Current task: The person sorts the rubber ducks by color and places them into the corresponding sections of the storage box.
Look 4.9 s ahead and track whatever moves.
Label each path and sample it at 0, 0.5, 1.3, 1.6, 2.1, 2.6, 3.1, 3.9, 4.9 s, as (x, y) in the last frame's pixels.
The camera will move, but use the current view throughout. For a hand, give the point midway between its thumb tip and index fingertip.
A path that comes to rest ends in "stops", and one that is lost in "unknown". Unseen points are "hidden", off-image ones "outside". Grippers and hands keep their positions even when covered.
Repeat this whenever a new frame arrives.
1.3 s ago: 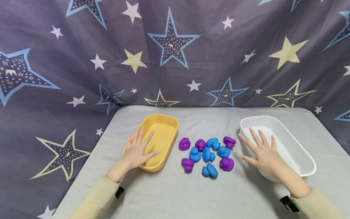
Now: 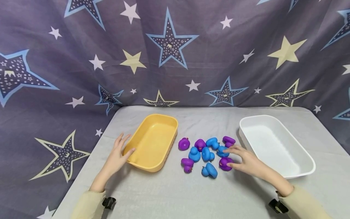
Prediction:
purple rubber duck: (225, 164) (225, 164) (226, 164) (226, 164) (226, 164) (222, 159) (211, 155) (190, 148) (168, 146)
left hand: (130, 141) (125, 143) (125, 147) stops
right hand: (222, 158) (220, 162) (220, 163) (220, 162) (220, 161) (216, 157) (205, 152) (184, 145) (163, 142)

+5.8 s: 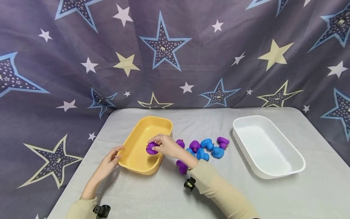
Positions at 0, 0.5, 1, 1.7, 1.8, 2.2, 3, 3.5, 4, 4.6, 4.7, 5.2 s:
purple rubber duck: (153, 148) (147, 160) stops
right hand: (147, 145) (153, 145) (164, 141) (190, 135) (194, 134) (205, 134) (216, 137) stops

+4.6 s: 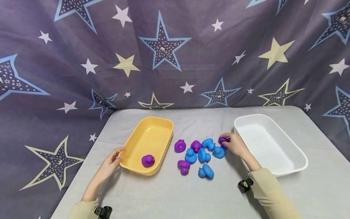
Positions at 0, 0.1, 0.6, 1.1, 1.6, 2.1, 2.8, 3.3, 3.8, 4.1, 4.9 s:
purple rubber duck: (224, 142) (224, 142) (223, 142) (223, 141) (220, 138) (213, 136) (200, 134) (192, 134) (181, 134) (175, 137) (163, 140)
right hand: (218, 139) (218, 139) (218, 138) (217, 138) (213, 135) (206, 133) (193, 132) (184, 133) (174, 134) (168, 136) (156, 139)

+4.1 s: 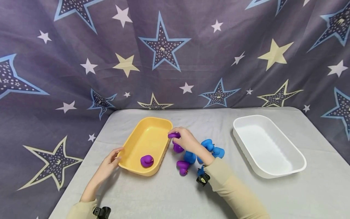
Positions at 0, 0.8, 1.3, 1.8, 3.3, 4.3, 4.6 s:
purple rubber duck: (174, 137) (162, 140) (159, 142) (156, 147) (155, 152) stops
right hand: (167, 136) (156, 140) (153, 141) (153, 141) (180, 140) (189, 144) (190, 145)

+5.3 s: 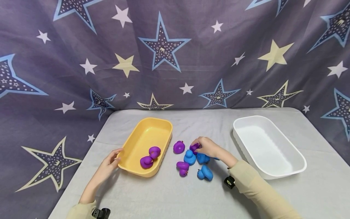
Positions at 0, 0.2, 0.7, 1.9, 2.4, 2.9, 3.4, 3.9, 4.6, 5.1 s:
purple rubber duck: (195, 147) (195, 147) (195, 147) (192, 143) (189, 142) (185, 140) (179, 138) (173, 138) (165, 136) (161, 137)
right hand: (190, 148) (190, 148) (190, 147) (188, 142) (185, 140) (181, 138) (176, 137) (170, 136) (162, 134) (158, 135)

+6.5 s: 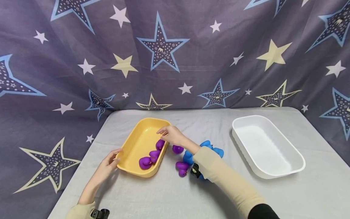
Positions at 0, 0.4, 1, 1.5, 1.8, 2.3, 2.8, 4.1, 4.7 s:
right hand: (156, 135) (160, 135) (166, 136) (171, 137) (173, 138) (174, 140) (174, 141) (174, 145) (175, 144)

